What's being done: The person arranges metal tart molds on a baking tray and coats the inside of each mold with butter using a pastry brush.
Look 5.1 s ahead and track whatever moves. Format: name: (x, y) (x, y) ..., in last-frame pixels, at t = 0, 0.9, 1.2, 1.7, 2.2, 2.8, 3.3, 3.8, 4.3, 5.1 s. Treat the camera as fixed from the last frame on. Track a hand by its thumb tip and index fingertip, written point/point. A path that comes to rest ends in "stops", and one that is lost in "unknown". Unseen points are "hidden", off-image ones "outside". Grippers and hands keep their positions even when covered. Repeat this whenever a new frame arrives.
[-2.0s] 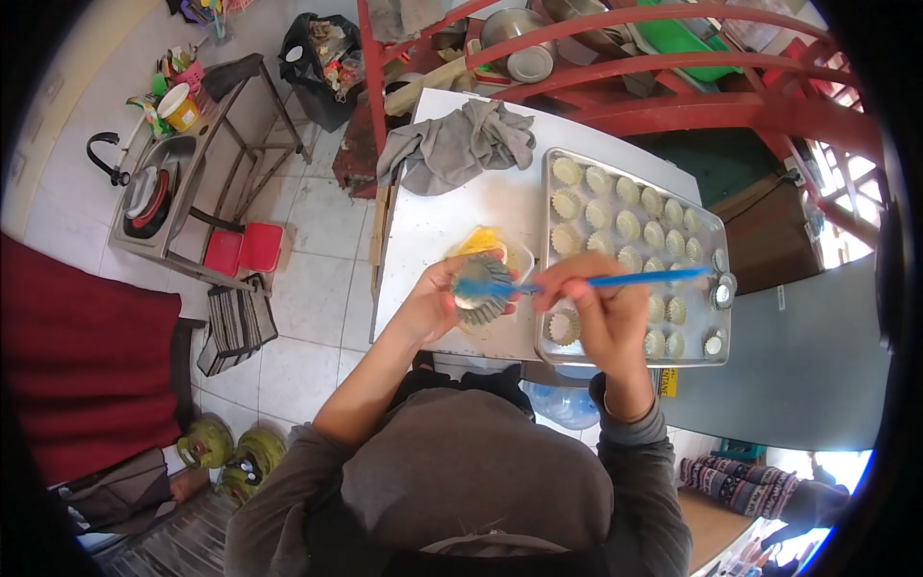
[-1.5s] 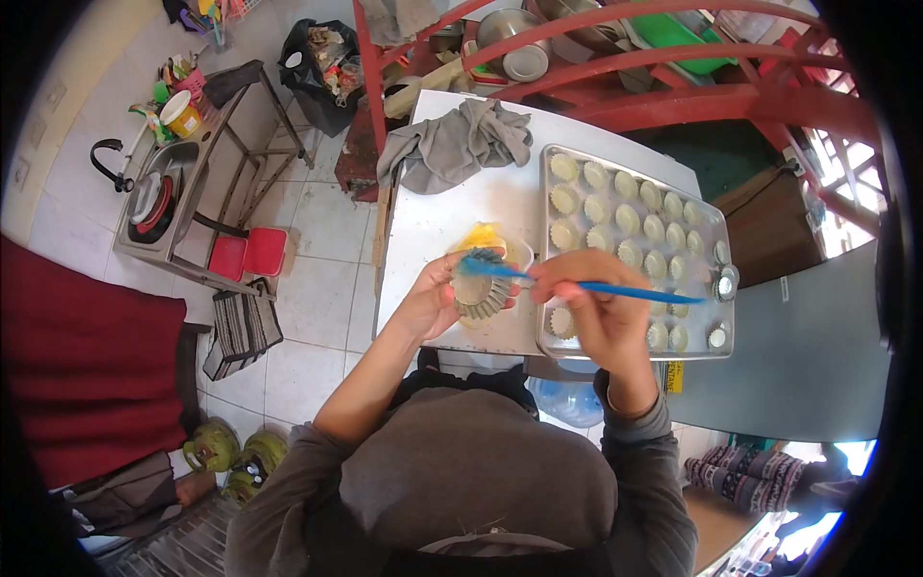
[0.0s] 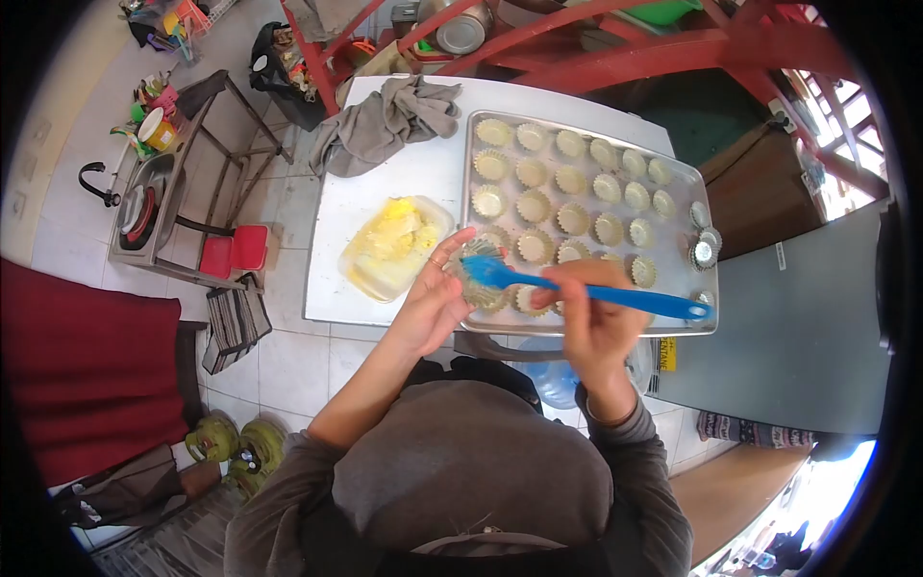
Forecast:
blue silicone pastry brush: (586, 291) (643, 324) (674, 302) (672, 399) (515, 564) outside outside outside outside outside
fluted metal tart mold: (480, 274) (561, 302) (577, 304) (570, 342) (506, 491) outside outside outside outside outside
left hand: (451, 273)/(472, 229) (558, 321)/(534, 247) (559, 307)/(569, 261) (550, 318)/(593, 317) (493, 495)/(537, 468) outside outside outside outside outside
right hand: (554, 285)/(559, 276) (628, 323)/(631, 311) (648, 295)/(646, 292) (662, 386)/(657, 382) (520, 560)/(513, 549) outside outside outside outside outside

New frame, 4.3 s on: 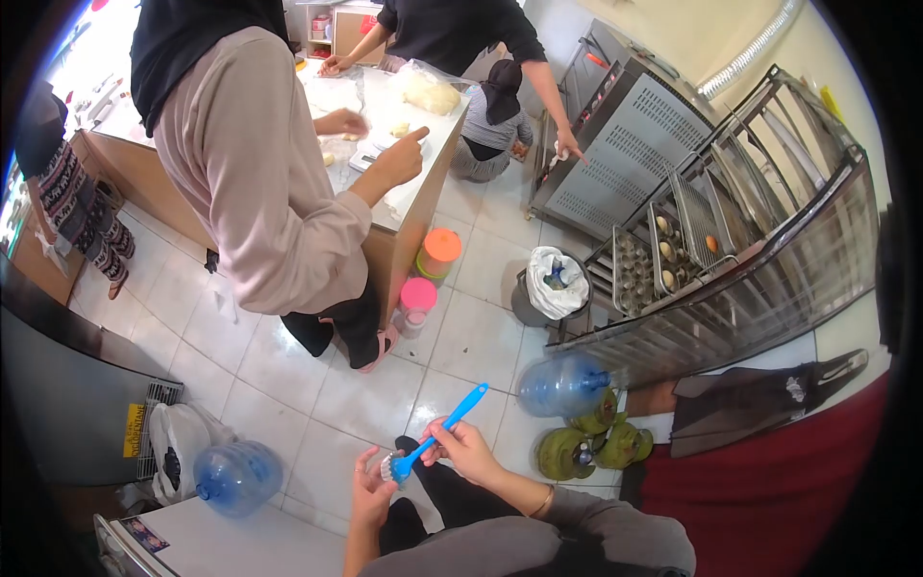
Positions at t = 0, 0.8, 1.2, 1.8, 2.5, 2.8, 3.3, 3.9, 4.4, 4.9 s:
blue silicone pastry brush: (438, 431) (432, 421) (442, 418) (452, 416) (443, 429) (417, 436) (401, 442) (345, 456) outside hidden
fluted metal tart mold: (392, 467) (385, 456) (399, 451) (388, 441) (387, 456) (369, 468) (361, 489) (325, 508) outside outside
left hand: (396, 485)/(374, 449) (387, 470)/(365, 437) (401, 463)/(378, 433) (389, 452)/(374, 425) (387, 470)/(362, 436) (373, 487)/(346, 454) (363, 506)/(333, 471) (310, 534)/(298, 490) outside unknown
right hand: (437, 426)/(425, 434) (429, 416)/(419, 423) (438, 414)/(428, 421) (452, 408)/(440, 414) (440, 424)/(429, 428) (419, 427)/(406, 435) (401, 434)/(389, 443) (352, 441)/(341, 454) outside unknown

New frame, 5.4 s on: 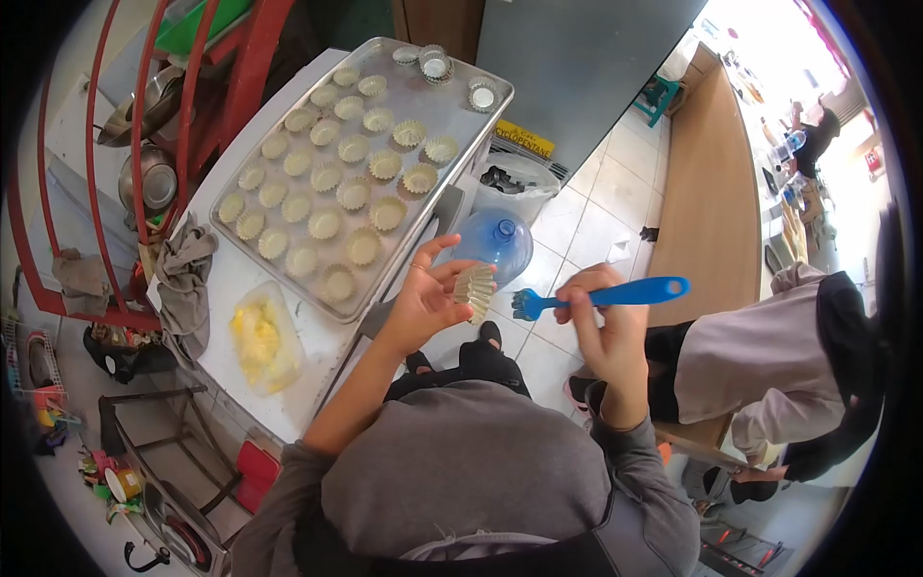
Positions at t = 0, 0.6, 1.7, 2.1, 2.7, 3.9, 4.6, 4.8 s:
blue silicone pastry brush: (597, 297) (631, 260) (609, 139) (617, 125) (598, 131) hidden (517, 173) (528, 169)
fluted metal tart mold: (475, 293) (527, 255) (571, 145) (581, 144) (565, 148) (526, 192) stops
white plastic bag of metal molds: (513, 185) (513, 185) (513, 185) (513, 185) (513, 185) (494, 183) (489, 194) (494, 191)
left hand: (473, 311)/(458, 235) (533, 271)/(507, 214) (578, 152)/(553, 134) (589, 149)/(567, 136) (576, 156)/(552, 139) (536, 196)/(513, 188) stops
right hand: (560, 299)/(560, 298) (610, 262)/(606, 260) (608, 135)/(603, 140) (617, 123)/(613, 127) (592, 128)/(590, 131) (495, 166)/(490, 162) (509, 174)/(503, 170) (522, 171)/(515, 165)

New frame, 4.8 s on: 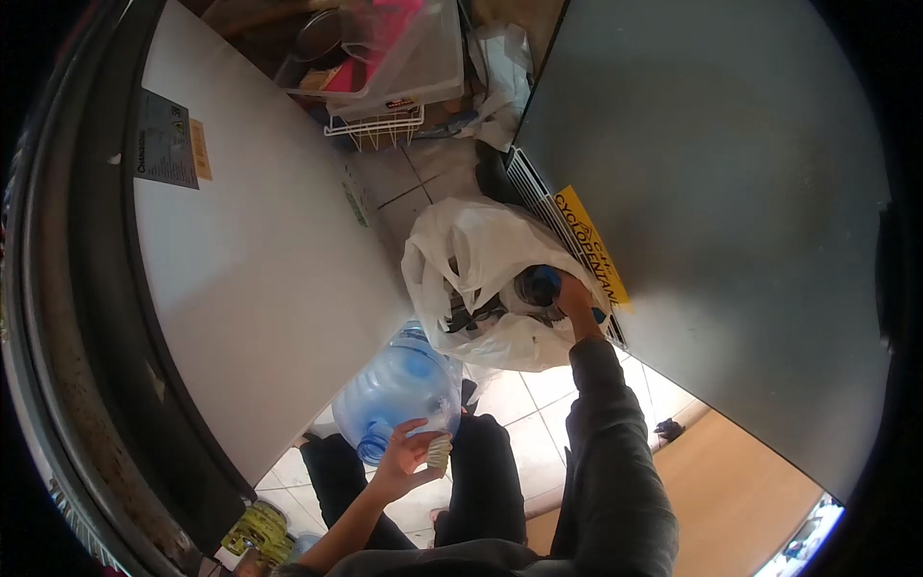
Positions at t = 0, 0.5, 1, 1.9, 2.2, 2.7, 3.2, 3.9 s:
blue silicone pastry brush: (568, 297) (553, 302) (545, 345) hidden hidden hidden hidden hidden
fluted metal tart mold: (438, 452) (443, 453) (442, 550) hidden hidden hidden hidden hidden
white plastic bag of metal molds: (498, 283) (495, 285) (495, 291) (515, 312) stops
left hand: (442, 476)/(425, 423) (447, 477)/(430, 423) (441, 574)/(434, 514) unknown
right hand: (556, 295)/(556, 273) (538, 301)/(542, 287) (543, 354)/(545, 343) unknown

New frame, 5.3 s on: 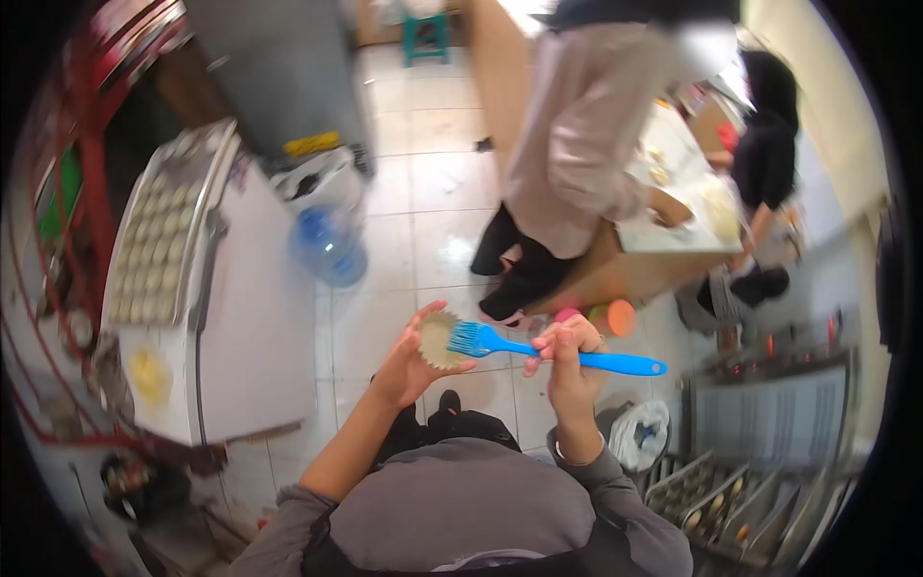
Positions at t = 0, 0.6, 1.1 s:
blue silicone pastry brush: (555, 355) (290, 243) (205, 201)
fluted metal tart mold: (444, 340) (259, 286) (184, 248)
left hand: (416, 335)/(446, 305) (229, 284)/(265, 258) (169, 251)/(183, 234)
right hand: (550, 330)/(538, 352) (289, 215)/(292, 247) (199, 192)/(206, 204)

